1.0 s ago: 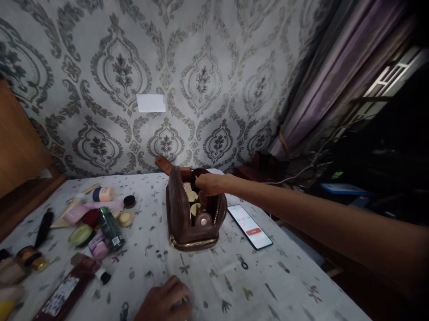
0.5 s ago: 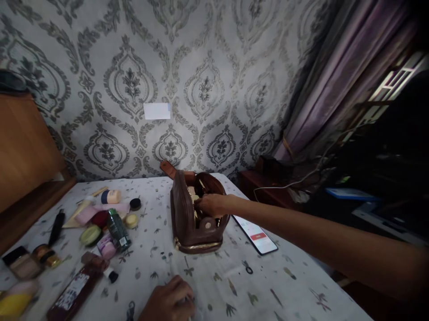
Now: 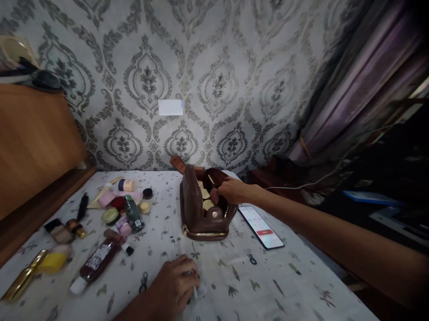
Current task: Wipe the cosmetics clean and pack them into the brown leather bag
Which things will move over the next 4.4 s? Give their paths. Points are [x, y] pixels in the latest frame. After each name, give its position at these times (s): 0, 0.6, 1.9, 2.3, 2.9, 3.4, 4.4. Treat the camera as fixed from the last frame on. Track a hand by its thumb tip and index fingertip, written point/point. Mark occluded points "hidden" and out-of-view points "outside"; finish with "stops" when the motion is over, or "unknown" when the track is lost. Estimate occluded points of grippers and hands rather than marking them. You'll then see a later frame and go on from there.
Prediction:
beige glass foundation bottle: [62, 235] [62, 235] hidden hidden [159, 264] [163, 255] [176, 251]
black foundation bottle cap: [53, 226] [53, 226] hidden hidden hidden [149, 229] [160, 251]
white cleaning wipe: [197, 288] [126, 238] hidden hidden hidden [141, 249] [148, 254]
left hand: [190, 282]/[198, 291] [114, 241]/[127, 241] unknown
right hand: [226, 195]/[220, 201] [180, 245]/[169, 240] [138, 295]/[130, 293] [141, 294]/[132, 292] [142, 293]/[151, 247] [157, 268]/[161, 256] [158, 260]/[162, 254]

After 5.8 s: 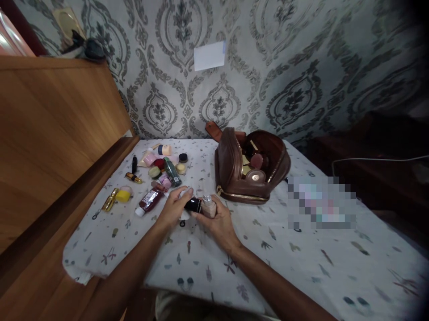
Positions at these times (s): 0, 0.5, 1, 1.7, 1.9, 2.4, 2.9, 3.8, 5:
beige glass foundation bottle: [209, 208] [217, 201] [204, 204] [204, 208] [203, 208] [198, 212] [210, 198] [217, 204] [210, 202]
black foundation bottle cap: [194, 205] [202, 196] [187, 186] [197, 196] [197, 196] [195, 194] [209, 183] [214, 183] [208, 187]
white cleaning wipe: [184, 205] [190, 205] [179, 203] [184, 200] [184, 200] [186, 193] [210, 211] [215, 218] [207, 215]
left hand: [194, 188]/[192, 194] [202, 198]/[201, 189] [182, 179]/[182, 190] [195, 191]/[192, 200] [195, 189]/[193, 198] [188, 189]/[189, 192] [209, 209]/[212, 211] [216, 216]/[216, 207] [205, 202]/[201, 200]
right hand: [191, 211]/[200, 204] [206, 196]/[206, 200] [195, 206]/[200, 207] [194, 209]/[199, 213] [195, 206]/[196, 209] [197, 202]/[192, 194] [215, 189]/[207, 194] [215, 190]/[212, 197] [214, 193]/[212, 197]

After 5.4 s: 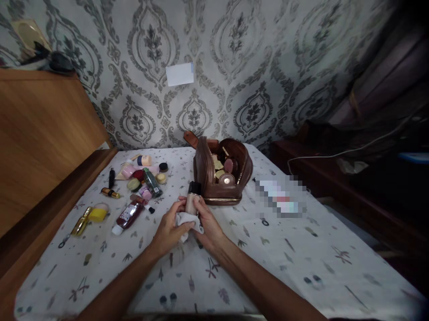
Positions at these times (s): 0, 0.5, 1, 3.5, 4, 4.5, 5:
beige glass foundation bottle: [192, 205] [188, 205] [182, 215] [231, 170] [232, 172] hidden hidden
black foundation bottle cap: [195, 188] [191, 190] [185, 191] [234, 168] [235, 169] stops
white cleaning wipe: [188, 222] [183, 217] [176, 206] hidden hidden [207, 164] [218, 169]
left hand: [193, 221]/[189, 201] [188, 218]/[183, 199] [171, 203]/[175, 198] unknown
right hand: [193, 196]/[191, 195] [192, 200]/[191, 199] [183, 209]/[181, 198] [238, 173]/[230, 166] [241, 176]/[231, 167] [240, 177]/[232, 168] [244, 176]/[240, 170]

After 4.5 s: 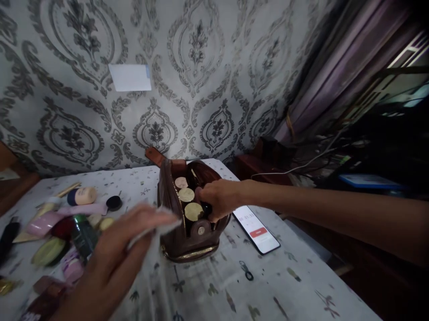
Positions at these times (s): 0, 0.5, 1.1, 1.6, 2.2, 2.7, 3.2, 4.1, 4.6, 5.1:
white cleaning wipe: [164, 223] [183, 217] [197, 213] [193, 214] [185, 214] [186, 211] [190, 204] [117, 266] outside outside
left hand: [156, 230]/[171, 224] [197, 220]/[193, 202] [193, 218]/[189, 208] [189, 217]/[189, 212] [177, 211]/[180, 207] [177, 210]/[181, 207] [188, 194]/[193, 190] [122, 265]/[127, 261] outside/[77, 312] outside
right hand: [213, 223]/[202, 204] [218, 222]/[212, 207] [220, 223]/[208, 205] [214, 225]/[203, 202] [220, 214]/[204, 206] [219, 215]/[203, 209] [214, 217]/[201, 203] [209, 211]/[206, 203] [190, 188]/[196, 208] unknown

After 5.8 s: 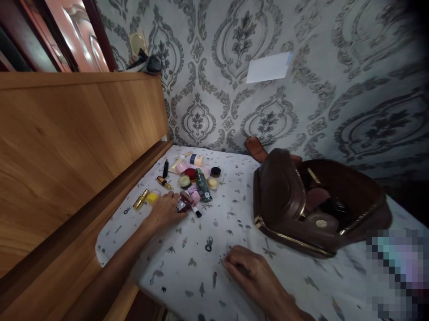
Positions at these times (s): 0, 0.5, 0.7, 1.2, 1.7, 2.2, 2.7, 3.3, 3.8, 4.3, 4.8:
white cleaning wipe: [175, 204] [201, 236] [208, 225] [192, 241] [198, 255] [233, 258] [231, 255] [229, 254] [206, 248] [200, 243] [196, 267]
dark red bottle with white cap: [181, 204] [211, 234] [222, 235] [214, 245] [220, 246] [236, 262] [238, 259] [230, 267] [218, 259] [212, 256] [208, 253]
left hand: [187, 212]/[181, 203] [214, 220]/[212, 215] [214, 225]/[215, 213] [218, 216]/[219, 230] [209, 225]/[216, 227] [235, 235]/[245, 230] [225, 237]/[225, 228] [215, 223]/[219, 222] [206, 229]/[210, 227] [204, 217]/[205, 222] [199, 261]/[192, 236]
right hand: [224, 256]/[232, 277] [215, 241]/[210, 223] [223, 240]/[219, 227] [216, 267]/[213, 233] [220, 260]/[225, 239] [223, 265]/[227, 262] [225, 263]/[217, 239] [215, 264]/[219, 262] [215, 265]/[216, 244] [213, 268]/[219, 240] [215, 266]/[219, 235]

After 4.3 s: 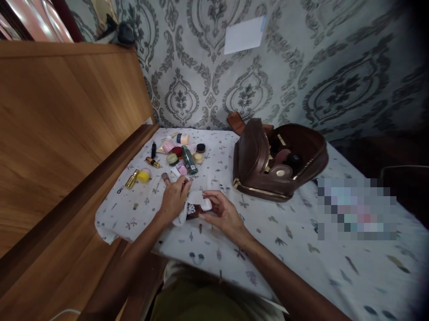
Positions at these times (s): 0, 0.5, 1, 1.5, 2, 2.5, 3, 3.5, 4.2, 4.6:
white cleaning wipe: [188, 203] [186, 221] [196, 208] [203, 218] [181, 230] [257, 182] hidden hidden hidden hidden
dark red bottle with white cap: [197, 209] [194, 208] [204, 214] [201, 219] [199, 225] [327, 160] [297, 151] [293, 164] [297, 170] [298, 164]
left hand: [190, 182]/[191, 186] [188, 217]/[182, 200] [191, 208]/[194, 197] [197, 210]/[203, 198] [204, 207]/[208, 218] [260, 177]/[269, 173] [268, 191]/[293, 185] [266, 195]/[293, 185] [261, 196]/[293, 184] [256, 187]/[293, 179]
right hand: [198, 215]/[202, 196] [199, 214]/[204, 195] [197, 224]/[196, 206] [190, 223]/[195, 215] [209, 232]/[205, 215] [361, 154]/[351, 148] [293, 149]/[302, 150] [287, 167]/[295, 164] [293, 167]/[294, 170] [297, 158]/[294, 159]

